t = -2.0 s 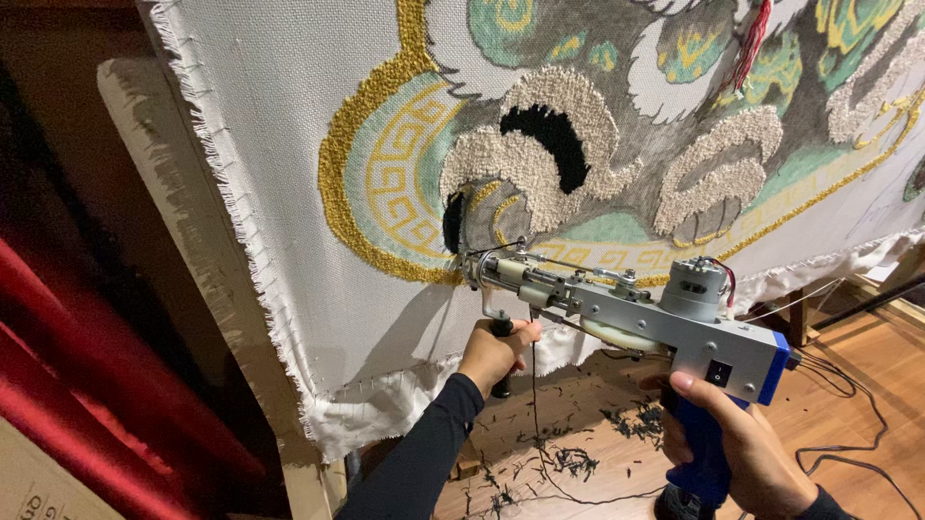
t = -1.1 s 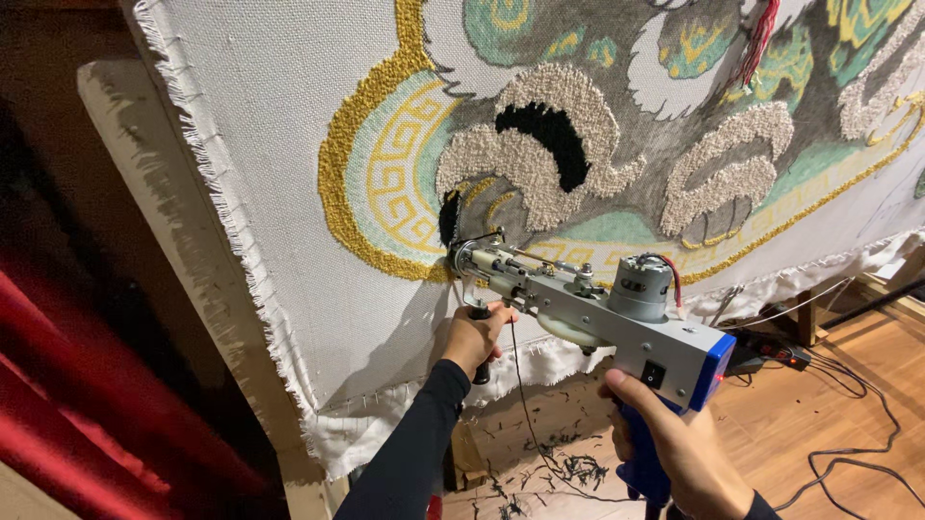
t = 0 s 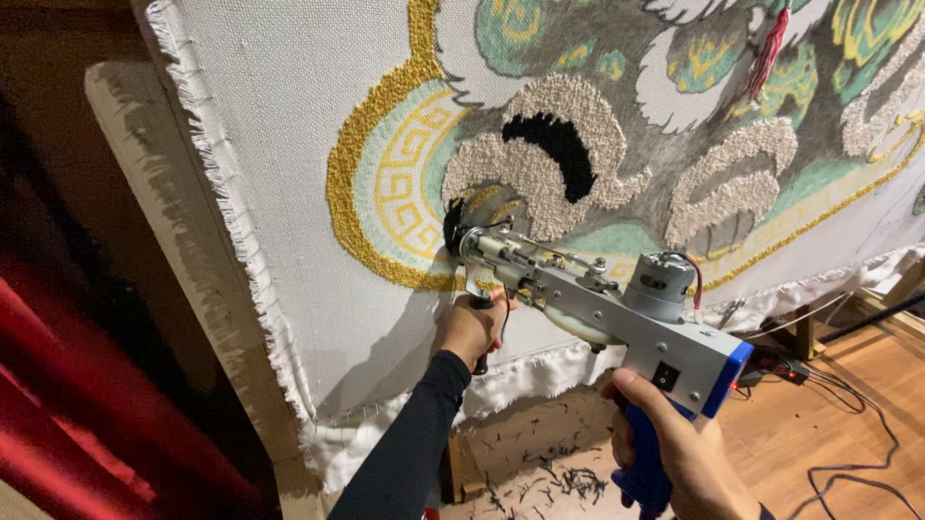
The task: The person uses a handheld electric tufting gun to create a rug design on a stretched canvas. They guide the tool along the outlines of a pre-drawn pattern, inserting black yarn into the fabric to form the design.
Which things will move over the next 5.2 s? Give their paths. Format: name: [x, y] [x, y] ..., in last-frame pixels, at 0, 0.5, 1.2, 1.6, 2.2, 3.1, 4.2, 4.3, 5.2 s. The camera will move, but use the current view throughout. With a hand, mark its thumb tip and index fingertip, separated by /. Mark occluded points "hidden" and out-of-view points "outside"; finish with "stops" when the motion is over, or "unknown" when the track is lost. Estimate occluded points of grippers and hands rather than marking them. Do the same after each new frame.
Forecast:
grey and blue electric tufting gun: [622, 321] [622, 319] [634, 311] [635, 303] [638, 295] [651, 293] [713, 307] [727, 308] [703, 347]
left hand: [509, 301]/[514, 303] [515, 298]/[509, 312] [514, 290]/[514, 281] [515, 287]/[511, 279] [516, 284]/[514, 282] [512, 272]/[515, 271] [561, 297]/[552, 282] [561, 295]/[571, 305] [559, 340]/[565, 346]
right hand: [623, 372]/[612, 398] [620, 372]/[614, 398] [633, 360]/[625, 391] [636, 361]/[624, 387] [642, 357]/[627, 382] [652, 356]/[631, 381] [750, 376]/[699, 385] [764, 381]/[707, 387] [746, 415]/[739, 445]

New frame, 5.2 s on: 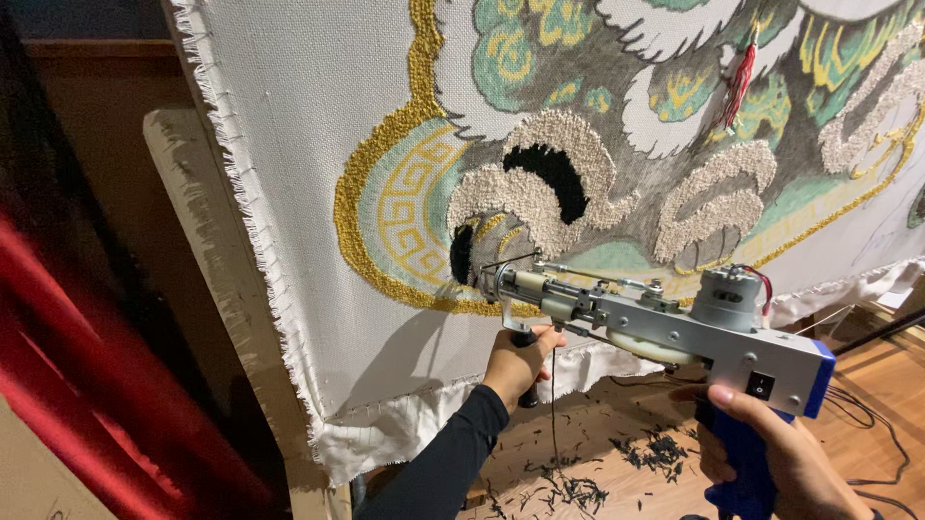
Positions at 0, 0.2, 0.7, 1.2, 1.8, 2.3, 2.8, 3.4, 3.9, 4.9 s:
grey and blue electric tufting gun: [682, 335] [675, 340] [663, 343] [658, 342] [657, 342] [641, 337] [618, 335] [602, 336] [606, 334] [614, 322]
left hand: [555, 333]/[562, 340] [556, 341]/[560, 349] [551, 348]/[555, 357] [545, 347]/[549, 357] [547, 345]/[549, 353] [536, 336]/[534, 336] [523, 330]/[530, 341] [518, 321]/[517, 316] [517, 319]/[525, 323] [520, 308]/[520, 313]
right hand: [721, 394]/[716, 422] [703, 392]/[710, 432] [696, 397]/[690, 422] [687, 394]/[696, 431] [686, 392]/[689, 421] [662, 380]/[661, 405] [629, 376]/[628, 402] [605, 375]/[610, 396] [609, 372]/[606, 394] [613, 363]/[613, 391]

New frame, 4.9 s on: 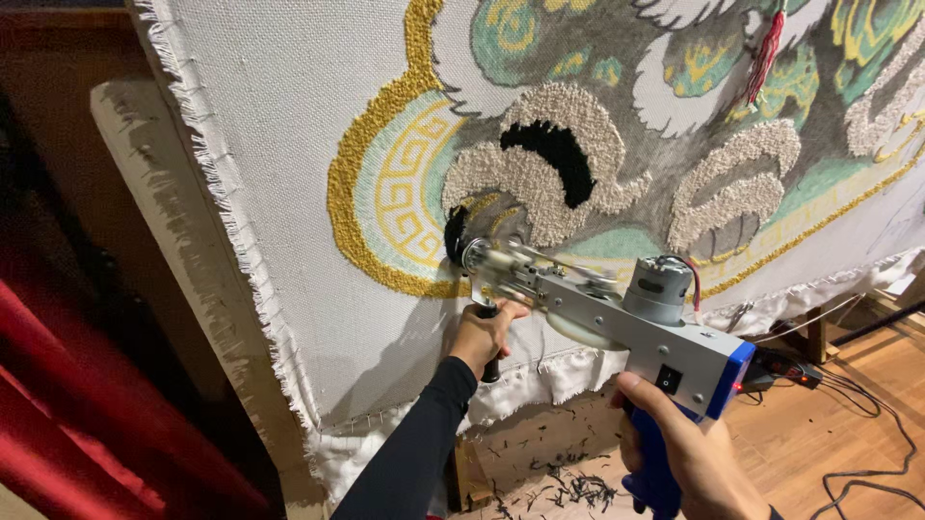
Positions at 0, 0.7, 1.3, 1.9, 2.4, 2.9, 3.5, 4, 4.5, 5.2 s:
grey and blue electric tufting gun: [624, 326] [634, 320] [644, 313] [647, 307] [650, 307] [650, 303] [654, 306] [695, 310] [739, 317] [720, 321]
left hand: [520, 308]/[520, 314] [521, 304]/[520, 301] [526, 297]/[525, 302] [519, 288]/[524, 283] [517, 277]/[526, 291] [511, 276]/[518, 272] [515, 276]/[522, 273] [557, 301]/[547, 293] [576, 308]/[574, 317] [555, 313]/[560, 323]
right hand: [626, 377]/[624, 407] [639, 376]/[631, 401] [648, 364]/[637, 400] [648, 359]/[636, 393] [649, 358]/[636, 389] [650, 361]/[634, 386] [656, 361]/[639, 395] [724, 377]/[703, 412] [783, 395]/[759, 450] [760, 394]/[721, 405]

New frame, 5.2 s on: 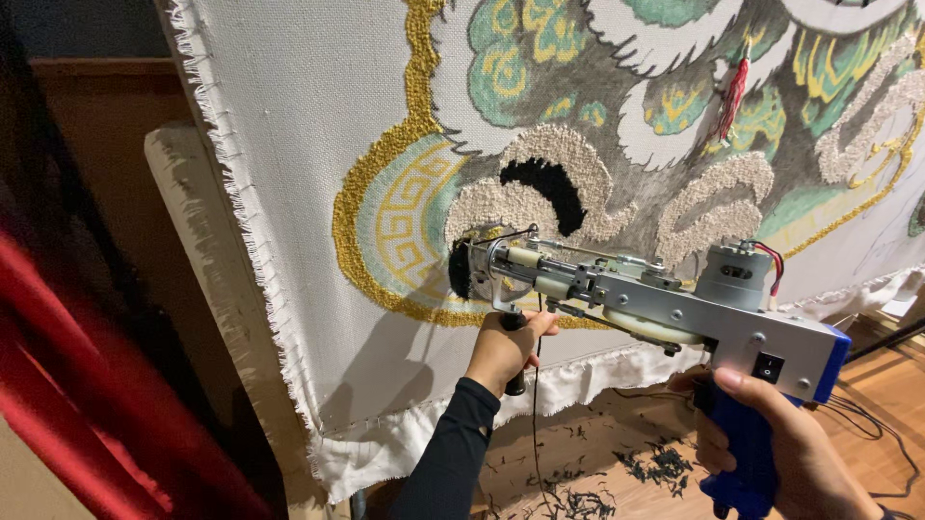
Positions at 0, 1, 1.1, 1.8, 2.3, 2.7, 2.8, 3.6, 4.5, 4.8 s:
grey and blue electric tufting gun: [691, 316] [675, 314] [670, 309] [722, 295] [788, 298] [755, 307] [745, 310] [686, 317] [672, 311] [658, 307]
left hand: [548, 314]/[553, 324] [546, 307]/[552, 309] [541, 307]/[549, 309] [529, 291]/[519, 293] [453, 227]/[442, 228] [451, 231]/[438, 227] [452, 235]/[438, 227] [463, 273]/[460, 264] [528, 307]/[520, 332] [518, 301]/[511, 329]
right hand: [726, 378]/[696, 392] [785, 313]/[786, 296] [768, 320]/[775, 301] [772, 359]/[729, 385] [831, 372]/[756, 374] [805, 377]/[738, 383] [795, 373]/[732, 389] [735, 374]/[708, 399] [710, 361]/[686, 392] [690, 367]/[676, 386]

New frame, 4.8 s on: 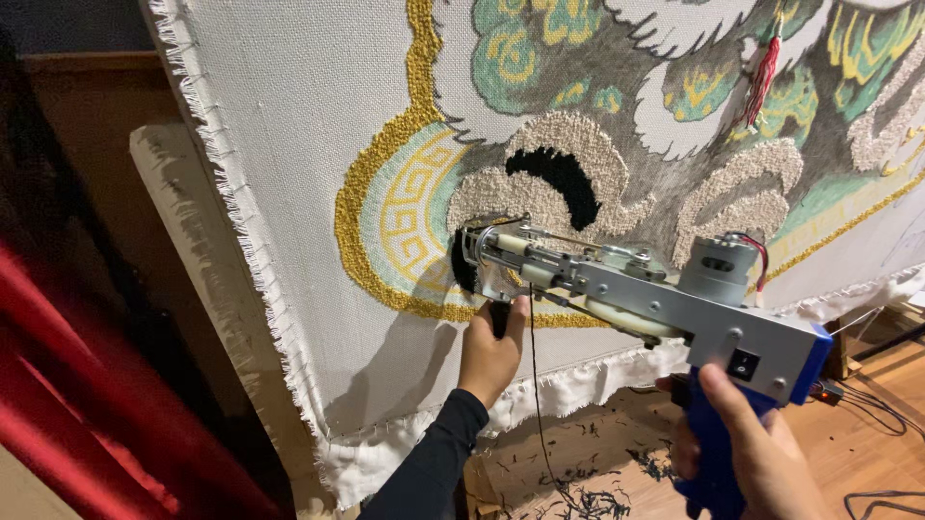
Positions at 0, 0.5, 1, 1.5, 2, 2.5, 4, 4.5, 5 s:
grey and blue electric tufting gun: [673, 309] [606, 320] [617, 323] [619, 321] [618, 314] [625, 309] [668, 307] [733, 325] [757, 330]
left hand: [523, 302]/[515, 331] [505, 290]/[494, 322] [485, 293]/[459, 317] [475, 294]/[455, 305] [479, 287]/[454, 306] [489, 282]/[458, 305] [529, 293]/[520, 291] [565, 300]/[572, 324] [579, 308]/[582, 304]
right hand: [709, 375]/[692, 394] [612, 404]/[617, 395] [596, 400]/[578, 395] [594, 404]/[577, 399] [590, 403]/[576, 394] [599, 399]/[584, 390] [673, 408]/[641, 378] [759, 438]/[712, 416] [791, 446]/[733, 401]

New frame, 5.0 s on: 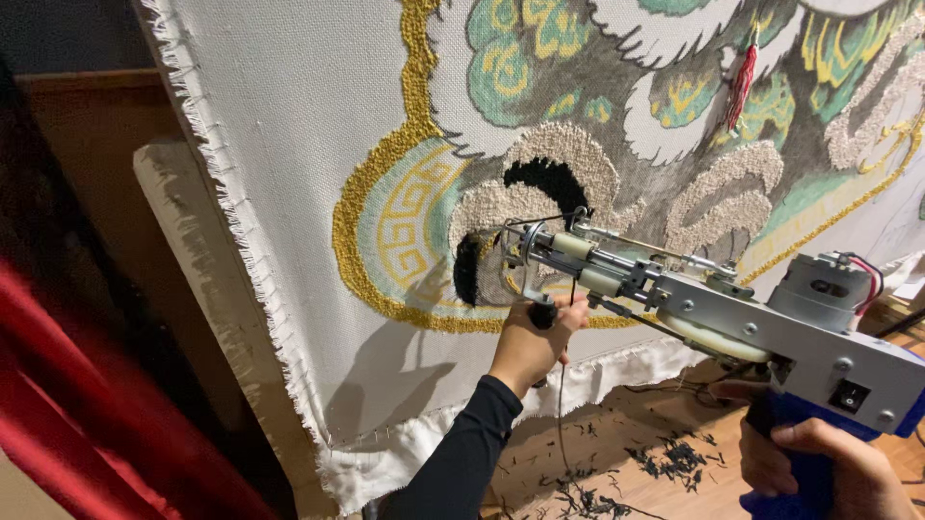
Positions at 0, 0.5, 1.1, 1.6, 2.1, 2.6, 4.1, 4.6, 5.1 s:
grey and blue electric tufting gun: [752, 325] [700, 361] [672, 367] [668, 365] [663, 364] [659, 360] [600, 357] [600, 355] [605, 351]
left hand: [580, 309]/[583, 306] [562, 350]/[570, 360] [548, 362]/[552, 370] [552, 360]/[547, 371] [550, 358]/[549, 371] [549, 355]/[546, 370] [507, 328]/[515, 338] [511, 331]/[512, 340] [509, 321]/[509, 336]
right hand: [788, 436]/[731, 394] [736, 451]/[729, 460] [705, 451]/[666, 423] [698, 448]/[658, 419] [695, 447]/[658, 421] [686, 439]/[650, 407] [615, 424]/[610, 413] stops

